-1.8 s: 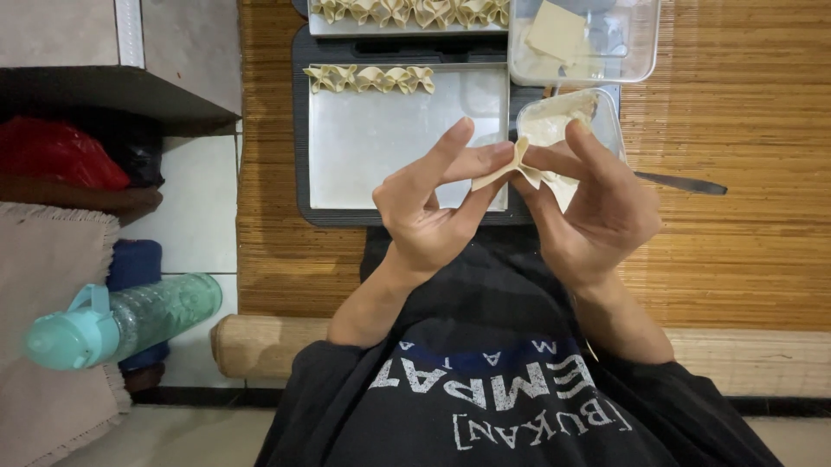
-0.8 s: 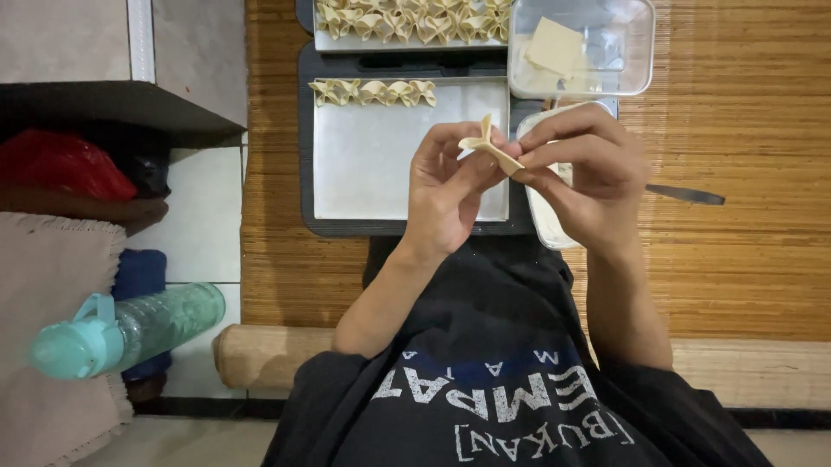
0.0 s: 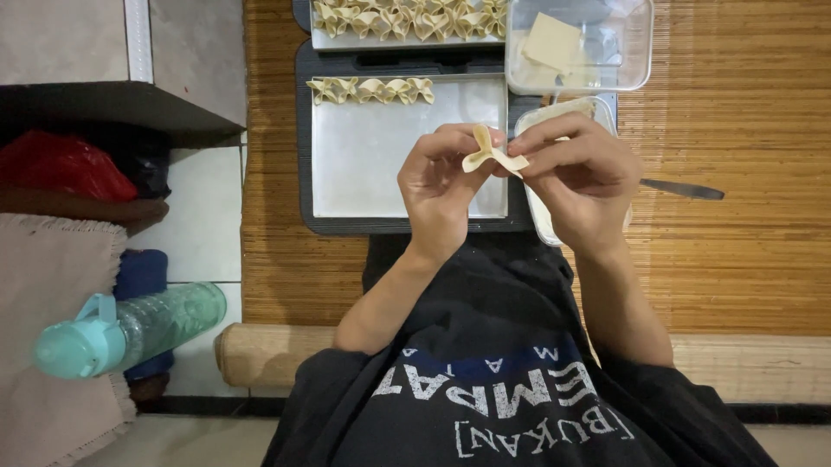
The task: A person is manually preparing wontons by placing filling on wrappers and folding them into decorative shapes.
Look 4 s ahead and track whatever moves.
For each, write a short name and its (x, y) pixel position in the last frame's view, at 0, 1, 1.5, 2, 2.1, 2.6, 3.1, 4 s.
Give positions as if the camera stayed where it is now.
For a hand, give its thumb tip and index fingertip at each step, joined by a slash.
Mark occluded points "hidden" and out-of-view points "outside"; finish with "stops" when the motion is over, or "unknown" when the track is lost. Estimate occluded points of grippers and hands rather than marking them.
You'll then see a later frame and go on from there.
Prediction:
flower-shaped folded wonton: (490, 153) (501, 127) (505, 132) (511, 127) (511, 131) (506, 131) (512, 139) (502, 152)
left hand: (495, 157)/(479, 146) (511, 166)/(459, 142) (499, 156)/(495, 155) (496, 167)/(481, 153) (502, 171)/(479, 153) (508, 156)/(503, 171) (495, 158)/(489, 117) (512, 157)/(490, 151)
right hand: (511, 161)/(520, 171) (507, 154)/(515, 157) (516, 142)/(529, 141) (525, 141)/(541, 135) (523, 141)/(539, 137) (521, 141)/(533, 137) (536, 152)/(551, 142) (525, 162)/(544, 156)

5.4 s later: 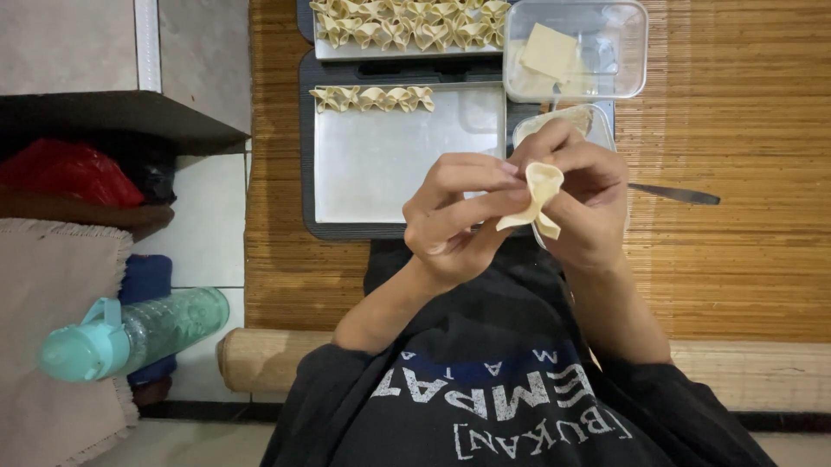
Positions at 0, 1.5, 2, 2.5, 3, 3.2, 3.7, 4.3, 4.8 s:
flower-shaped folded wonton: (535, 204) (531, 207) (528, 185) (532, 190) (523, 189) (512, 167) (518, 188) (512, 194) (503, 173)
left hand: (534, 209)/(533, 191) (523, 206)/(516, 192) (514, 194)/(506, 160) (517, 191)/(515, 177) (512, 189)/(508, 179) (502, 176)/(501, 160) (512, 187)/(504, 165) (504, 196)/(501, 182) (489, 190)/(489, 167)
right hand: (534, 194)/(540, 176) (550, 213)/(557, 170) (528, 184)/(539, 169) (524, 185)/(527, 172) (521, 180)/(526, 164) (521, 177)/(542, 153) (508, 188)/(523, 176) (507, 194)/(513, 184) (498, 183)/(515, 167)

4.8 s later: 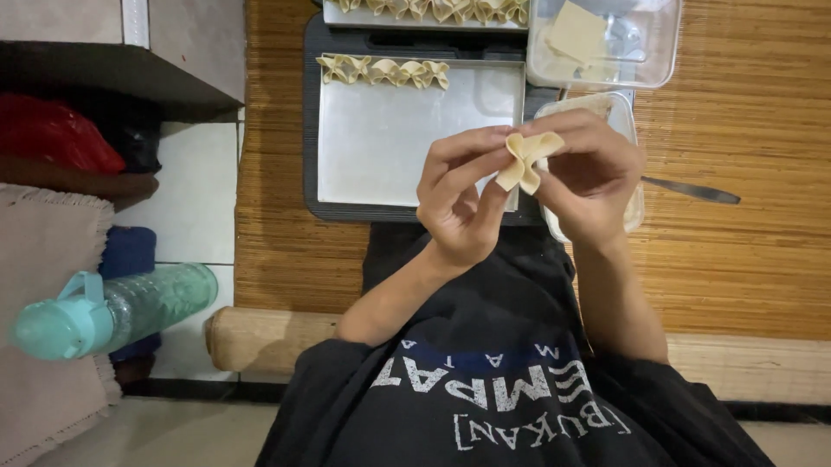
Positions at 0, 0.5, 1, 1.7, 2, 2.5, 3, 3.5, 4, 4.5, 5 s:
flower-shaped folded wonton: (526, 160) (511, 172) (470, 179) (467, 96) (464, 79) (458, 73) stops
square wonton wrapper: (576, 32) (576, 32) (576, 32) (576, 32) (576, 32) (576, 32) (576, 32) (576, 32) (591, 27) stops
left hand: (515, 176)/(517, 152) (502, 171)/(496, 156) (466, 176)/(463, 171) (427, 155)/(416, 127) (428, 157)/(423, 135) (427, 159)/(424, 139) (442, 153)/(443, 133) (493, 146)/(488, 106) (496, 144)/(493, 103) (491, 142)/(487, 102) (489, 140)/(485, 103)
right hand: (518, 170)/(537, 154) (509, 174)/(515, 161) (476, 176)/(473, 167) (479, 95)/(479, 85) (480, 75)/(475, 70) (478, 73)/(470, 58) (532, 59)/(527, 28) (596, 53)/(616, 3) (594, 63)/(617, 23) (590, 67)/(612, 30) (593, 66)/(621, 43)

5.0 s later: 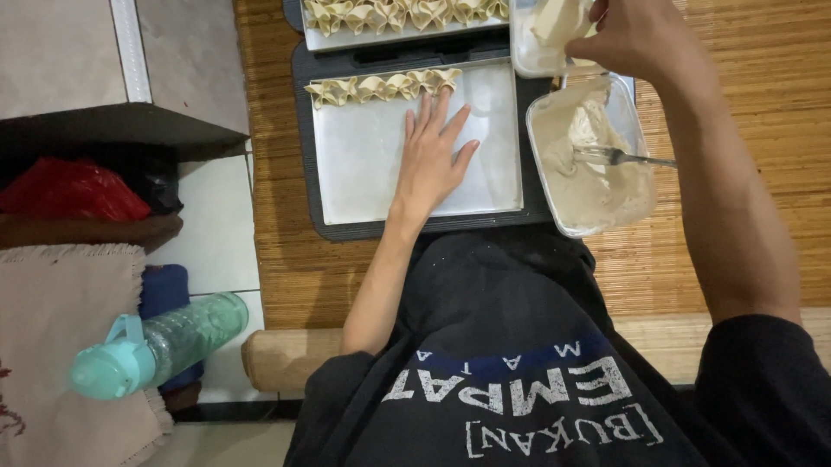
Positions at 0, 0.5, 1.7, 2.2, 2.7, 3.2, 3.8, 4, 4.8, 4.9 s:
square wonton wrapper: (560, 22) (559, 24) (567, 21) (444, 133) (446, 135) (478, 150) (489, 155) (496, 151) (495, 162) (494, 165)
left hand: (476, 145)/(468, 109) (477, 154)/(472, 118) (479, 167)/(480, 128) (419, 125)/(462, 80) (450, 135)/(464, 86) (484, 151)/(500, 105) (495, 157)/(495, 99) (492, 157)/(500, 107) (490, 167)/(490, 147) (490, 169)/(488, 149)
right hand: (572, 56)/(598, 28) (578, 52)/(587, 27) (570, 20)/outside (518, 191)/(509, 159) (625, 159)/(638, 136) (534, 170)/(534, 148) (513, 145)/(511, 137) (521, 138)/(521, 130) (515, 143)/(516, 142) (518, 145)/(519, 140)

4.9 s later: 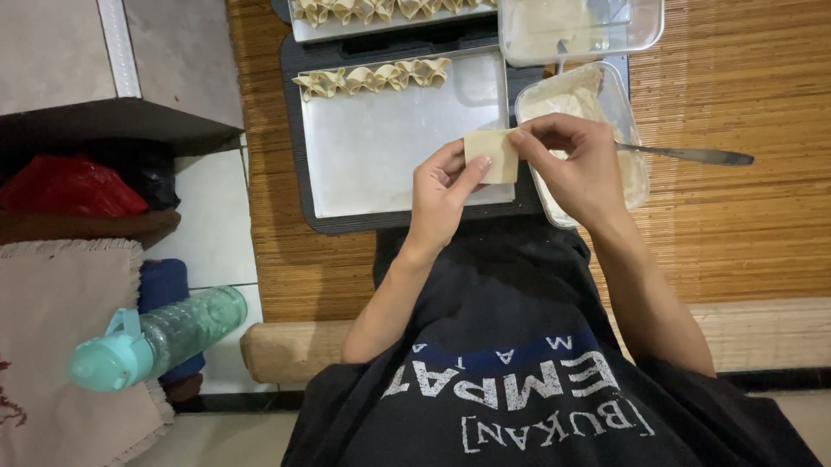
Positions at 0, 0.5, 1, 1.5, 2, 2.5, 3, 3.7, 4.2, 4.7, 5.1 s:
square wonton wrapper: (491, 157) (474, 160) (507, 173) (518, 162) (517, 151) (512, 149) (508, 143) (499, 144) (499, 149) (488, 136) (490, 126)
metal fork: (658, 150) (658, 150) (653, 153) (628, 142) (642, 119) (713, 111) (682, 124) (601, 131) (608, 124) (656, 108) (630, 124)
left hand: (486, 161)/(484, 140) (462, 172)/(462, 143) (491, 193)/(497, 153) (498, 182)/(504, 144) (503, 174)/(504, 133) (494, 173)/(498, 126) (472, 156)/(489, 115) (468, 157)/(487, 111) (467, 159)/(488, 119) (461, 152)/(474, 111) (471, 145)/(473, 98)
right hand: (514, 136)/(516, 131) (711, 129)/(748, 102) (672, 168)/(695, 123) (626, 156)/(636, 135) (668, 90)/(678, 108) (811, 80)/(794, 87) (797, 113)/(770, 115) (689, 107)/(670, 115) (692, 97)/(675, 100) (756, 90)/(730, 93) (743, 103)/(725, 111)

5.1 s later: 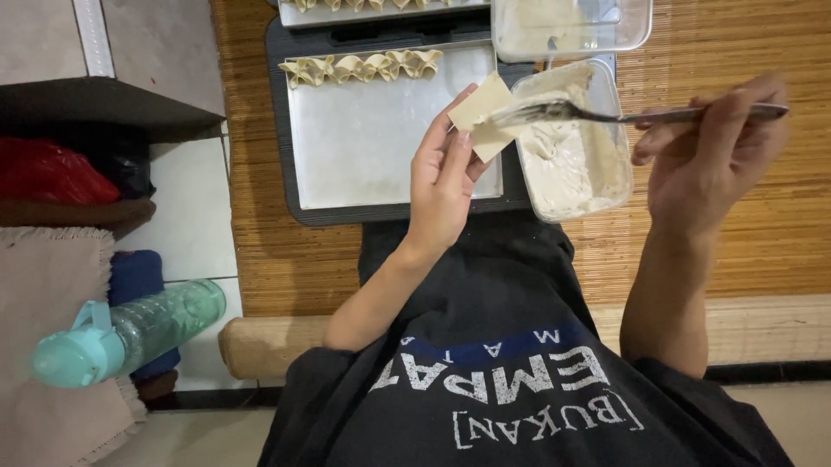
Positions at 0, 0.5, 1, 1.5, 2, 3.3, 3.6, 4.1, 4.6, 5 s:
square wonton wrapper: (490, 118) (490, 119) (493, 122) (509, 106) (517, 109) (509, 113) (508, 113) (507, 107) (509, 102) (503, 100)
metal fork: (636, 118) (618, 123) (650, 115) (676, 112) (662, 125) (653, 121) (685, 110) (705, 99) (677, 117) (680, 112)
left hand: (470, 137)/(473, 90) (466, 135)/(475, 93) (464, 134)/(476, 98) (469, 134)/(477, 93) (480, 129)/(490, 91) (479, 134)/(491, 98) (482, 137)/(491, 90) (487, 139)/(496, 96) (489, 132)/(494, 90) (486, 131)/(488, 87)
right hand: (738, 103)/(718, 111) (705, 108)/(688, 103) (747, 90)/(733, 88) (792, 110)/(750, 99) (758, 153)/(719, 135) (745, 115)/(734, 116) (792, 118)/(765, 109) (830, 127)/(799, 106) (816, 130)/(775, 122) outside/(800, 113)

